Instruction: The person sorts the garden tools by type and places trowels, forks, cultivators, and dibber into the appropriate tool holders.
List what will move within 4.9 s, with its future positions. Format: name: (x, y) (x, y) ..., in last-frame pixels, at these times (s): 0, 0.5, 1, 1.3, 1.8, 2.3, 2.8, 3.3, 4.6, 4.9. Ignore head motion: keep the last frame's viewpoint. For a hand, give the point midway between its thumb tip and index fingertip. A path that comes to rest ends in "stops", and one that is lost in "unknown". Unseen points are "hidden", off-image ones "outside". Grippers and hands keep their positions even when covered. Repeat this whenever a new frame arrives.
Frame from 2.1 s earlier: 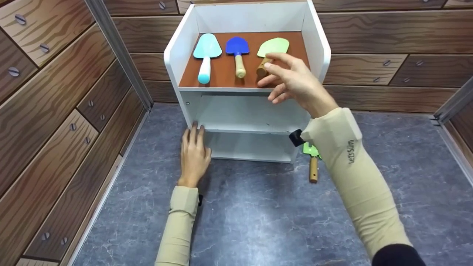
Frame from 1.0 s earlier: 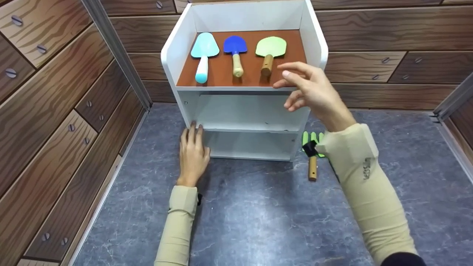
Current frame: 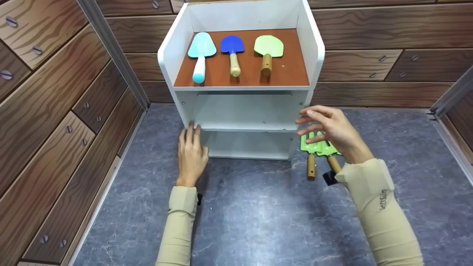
right hand: (306, 117) (320, 128) (330, 138) (331, 147) (329, 154) (323, 160) (320, 162) stops

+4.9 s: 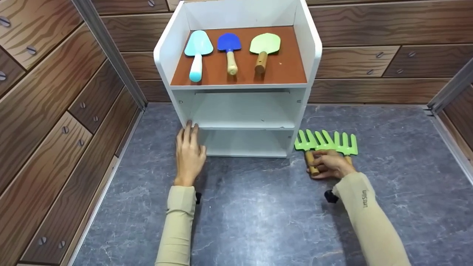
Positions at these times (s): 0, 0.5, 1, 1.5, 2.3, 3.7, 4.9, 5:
green garden fork with wooden handle: (307, 151) (308, 150) (307, 151) (307, 155) (309, 155) (298, 158) (259, 145) (257, 145)
right hand: (317, 161) (317, 160) (315, 162) (315, 167) (318, 168) (305, 171) (270, 160) (268, 160)

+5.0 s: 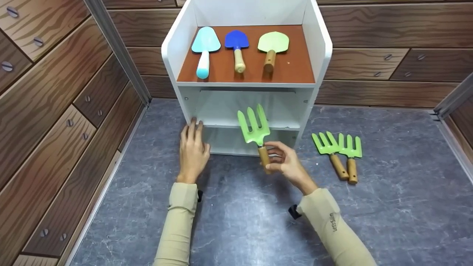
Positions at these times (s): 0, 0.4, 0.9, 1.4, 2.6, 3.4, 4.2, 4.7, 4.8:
green garden fork with wooden handle: (261, 144) (247, 139) (235, 132) (224, 125) (211, 110) stops
right hand: (272, 159) (261, 155) (249, 147) (236, 140) (219, 125) (245, 134) (277, 145) (297, 147) (301, 148)

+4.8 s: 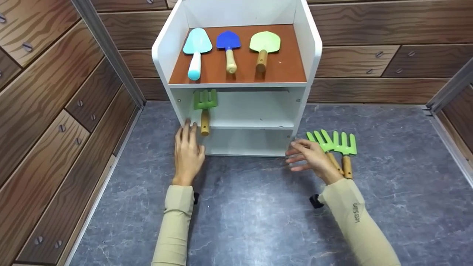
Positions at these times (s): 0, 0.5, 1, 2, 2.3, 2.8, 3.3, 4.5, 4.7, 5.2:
green garden fork with wooden handle: (327, 152) (327, 152) (327, 152) (327, 152) (327, 152) (326, 152) hidden (321, 155) stops
right hand: (296, 147) (316, 145) (328, 147) (343, 146) (341, 149) (333, 158) unknown

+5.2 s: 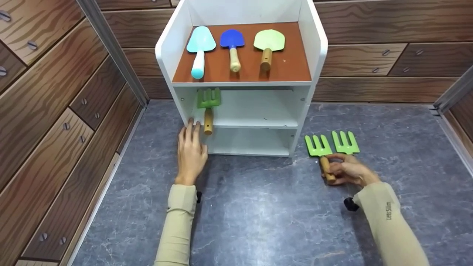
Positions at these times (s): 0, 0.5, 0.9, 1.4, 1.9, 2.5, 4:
green garden fork with wooden handle: (322, 157) (323, 153) (323, 153) (324, 157) (322, 160) (320, 164) (306, 167)
right hand: (330, 167) (329, 165) (329, 164) (330, 169) (328, 173) (326, 177) (313, 179)

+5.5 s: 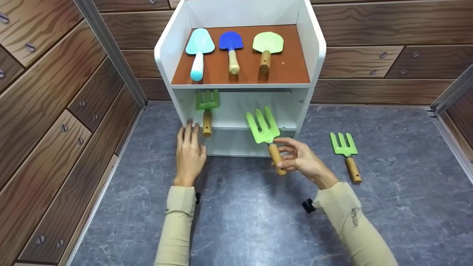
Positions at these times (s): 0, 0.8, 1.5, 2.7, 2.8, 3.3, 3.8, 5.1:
green garden fork with wooden handle: (271, 143) (258, 131) (247, 118) (241, 109) stops
right hand: (281, 155) (268, 144) (255, 129) (254, 125) (257, 126) (272, 136) (284, 140) (301, 150)

